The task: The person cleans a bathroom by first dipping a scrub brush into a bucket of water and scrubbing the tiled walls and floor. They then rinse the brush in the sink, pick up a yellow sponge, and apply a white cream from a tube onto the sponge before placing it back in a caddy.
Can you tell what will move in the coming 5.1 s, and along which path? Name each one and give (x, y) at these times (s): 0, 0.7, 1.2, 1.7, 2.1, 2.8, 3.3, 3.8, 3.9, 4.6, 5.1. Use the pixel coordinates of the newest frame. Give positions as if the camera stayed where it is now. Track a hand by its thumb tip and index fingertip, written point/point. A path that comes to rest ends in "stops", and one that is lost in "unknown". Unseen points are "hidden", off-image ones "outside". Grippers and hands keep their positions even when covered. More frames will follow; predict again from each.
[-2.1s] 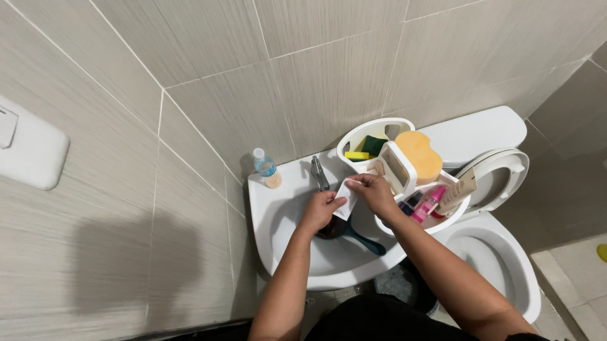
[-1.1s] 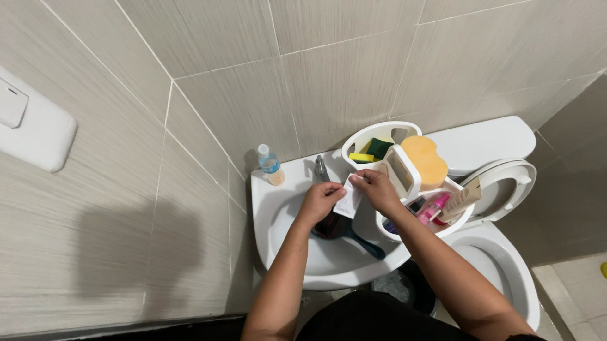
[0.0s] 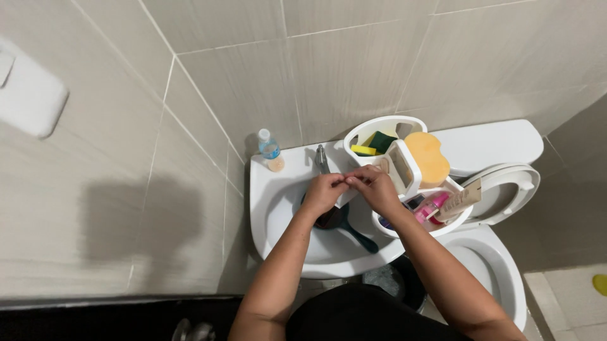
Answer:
left hand: (349, 185)/(347, 182) (347, 185)/(342, 181) (351, 182)/(350, 182) (350, 187)/(349, 188) (347, 183)/(347, 180) (346, 183)/(345, 185) (344, 180)/(344, 180) (343, 184)/(341, 183) (342, 184)/(340, 183) (343, 188)/(345, 187) (354, 192)/(356, 191)
right hand: (346, 181)/(347, 174) (348, 179)/(350, 175) (352, 176)/(357, 179) (348, 178)/(347, 181) (349, 182)/(351, 180) (344, 193)/(347, 191) (349, 191)/(352, 190) (344, 192)/(347, 189) (343, 193)/(347, 190) (351, 193)/(352, 186) (359, 188)/(359, 187)

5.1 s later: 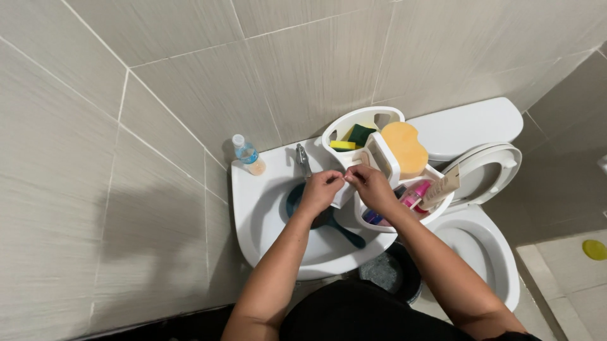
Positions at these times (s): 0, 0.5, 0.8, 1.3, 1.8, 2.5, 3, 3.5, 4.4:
small white sachet: (341, 193) (363, 192) (380, 196) (386, 191) (391, 190) (416, 162) (412, 165) (397, 159) (391, 158)
large yellow-orange sponge: (405, 148) (405, 148) (405, 148) (405, 148) (405, 148) (389, 131) (383, 132) (396, 131) (375, 131)
left hand: (342, 181)/(343, 180) (363, 181)/(364, 178) (375, 191)/(375, 186) (380, 183)/(380, 179) (385, 179)/(385, 176) (393, 171)/(388, 166) (388, 160)/(386, 162) (385, 129)/(383, 132) (366, 135)/(367, 129)
right hand: (346, 177)/(346, 176) (370, 186)/(372, 179) (388, 189)/(389, 185) (390, 191)/(393, 186) (393, 181)/(394, 175) (419, 153)/(422, 150) (421, 159)/(421, 157) (407, 154)/(404, 150) (398, 143)/(396, 144)

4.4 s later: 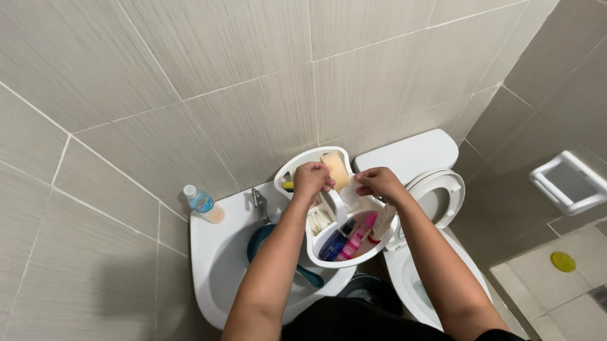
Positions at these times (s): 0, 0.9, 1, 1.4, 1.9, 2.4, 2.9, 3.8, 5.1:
large yellow-orange sponge: (335, 170) (333, 162) (331, 163) (338, 173) (354, 197) (372, 196) stops
chrome faucet lever: (256, 197) (256, 197) (256, 197) (256, 197) (256, 197) (256, 197) (256, 197) (262, 189) (272, 185)
left hand: (328, 174)/(328, 168) (329, 170)/(330, 167) (328, 173)/(329, 169) (334, 184)/(337, 181) (338, 202)/(340, 198) (289, 210)/(291, 206) (272, 225)/(273, 224) (274, 213)/(275, 213) (280, 220)/(281, 217)
right hand: (357, 179)/(357, 179) (355, 178)/(353, 172) (353, 173)/(349, 170) (353, 177)/(352, 177) (353, 192)/(356, 190) (302, 215)/(302, 209) (277, 219)/(279, 218) (271, 195)/(275, 193) (293, 221)/(291, 226)

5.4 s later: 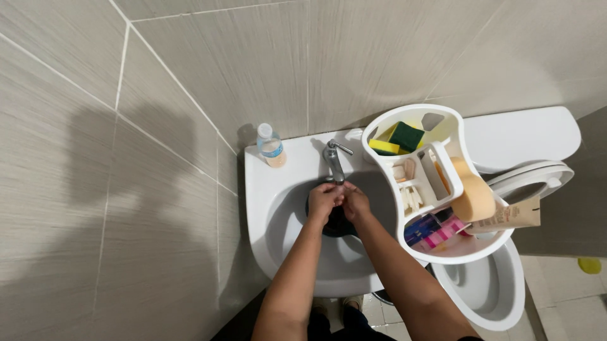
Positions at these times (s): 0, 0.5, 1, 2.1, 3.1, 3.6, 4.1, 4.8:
clear plastic bottle with blue label: (271, 147) (271, 147) (271, 147) (295, 203) (310, 216) (306, 214) (305, 212) (297, 209)
left hand: (342, 187)/(340, 186) (331, 183)/(329, 182) (317, 185)/(313, 180) (308, 202)/(293, 182) (320, 226)/(327, 201) (319, 218)/(325, 195) (317, 218)/(322, 195) (313, 213)/(319, 192)
right hand: (343, 188)/(341, 188) (335, 186)/(339, 182) (318, 196)/(315, 192) (302, 186)/(304, 165) (345, 216)/(347, 211) (343, 209)/(343, 204) (339, 205)/(338, 201) (337, 203)/(334, 200)

